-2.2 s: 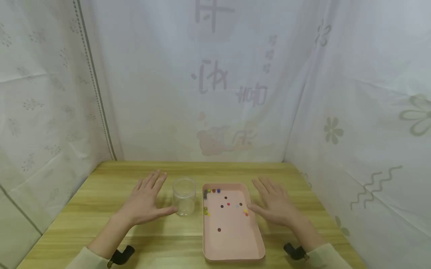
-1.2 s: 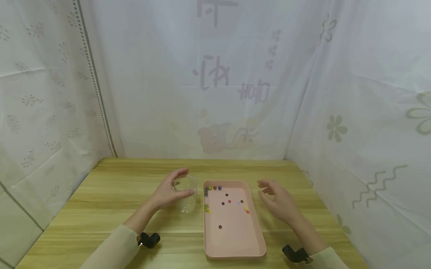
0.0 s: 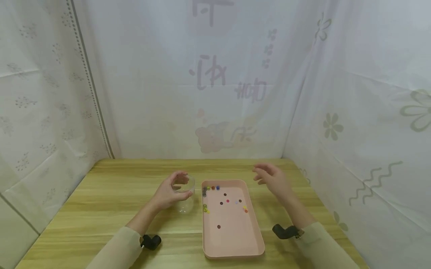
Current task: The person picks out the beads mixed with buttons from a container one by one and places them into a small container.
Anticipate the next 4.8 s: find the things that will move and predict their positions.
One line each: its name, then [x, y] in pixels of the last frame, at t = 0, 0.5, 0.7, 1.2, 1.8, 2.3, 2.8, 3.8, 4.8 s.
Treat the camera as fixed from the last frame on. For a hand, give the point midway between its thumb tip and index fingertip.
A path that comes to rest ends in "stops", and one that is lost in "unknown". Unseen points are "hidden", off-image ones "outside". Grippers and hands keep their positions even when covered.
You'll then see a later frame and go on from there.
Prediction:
right hand: [263, 168] [244, 171] [237, 173] [223, 181] [220, 189] [215, 195] [215, 201] stops

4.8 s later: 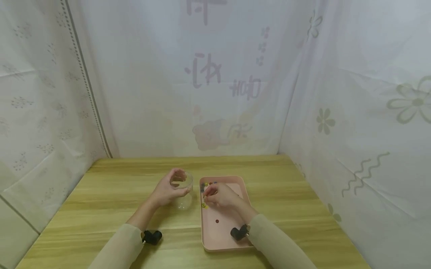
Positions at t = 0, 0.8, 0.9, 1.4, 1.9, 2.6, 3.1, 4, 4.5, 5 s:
yellow-green bead: [205, 197] [209, 179] [210, 177] [203, 171] [189, 172] [185, 181] hidden hidden hidden hidden
right hand: [212, 199] [216, 179] [216, 177] [210, 172] [197, 174] [193, 181] [208, 175] [225, 178] [225, 182] [218, 185]

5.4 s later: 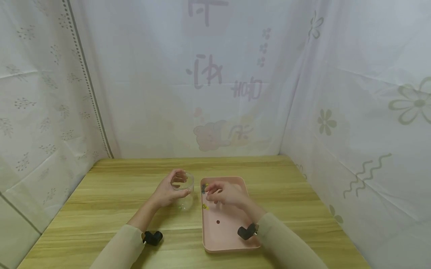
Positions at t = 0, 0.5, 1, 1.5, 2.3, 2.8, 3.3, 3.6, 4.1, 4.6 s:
yellow-green bead: [204, 205] [204, 205] [204, 206] [204, 205] [206, 198] [208, 189] [213, 178] [211, 172] [198, 169] [187, 176]
right hand: [214, 196] [212, 206] [212, 208] [212, 207] [213, 201] [216, 190] [220, 179] [218, 173] [205, 170] [195, 178]

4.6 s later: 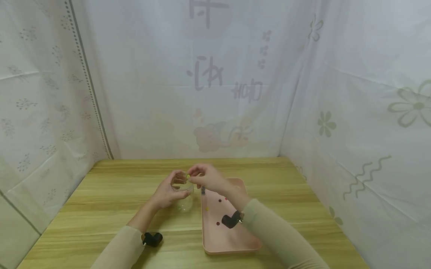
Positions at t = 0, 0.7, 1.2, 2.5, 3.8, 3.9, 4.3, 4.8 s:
right hand: [195, 178] [197, 178] [218, 170] [226, 175] [212, 188] [212, 189] [215, 193] [214, 195]

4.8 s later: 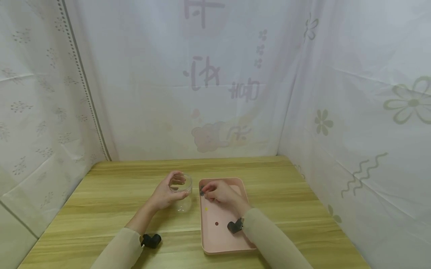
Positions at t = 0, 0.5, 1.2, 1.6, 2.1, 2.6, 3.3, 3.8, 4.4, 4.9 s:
blue bead: [201, 194] [202, 194] [203, 193] [205, 187] [206, 181] [209, 176] [202, 171] [191, 171] [183, 174] [180, 176]
right hand: [212, 195] [210, 196] [210, 193] [211, 188] [213, 182] [216, 178] [209, 172] [199, 172] [189, 176] [187, 178]

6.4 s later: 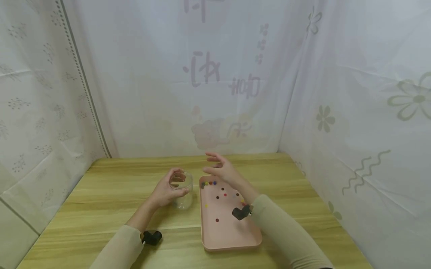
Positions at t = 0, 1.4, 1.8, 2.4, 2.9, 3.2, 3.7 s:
right hand: [212, 161] [216, 170] [212, 177] [212, 187] [211, 188] stops

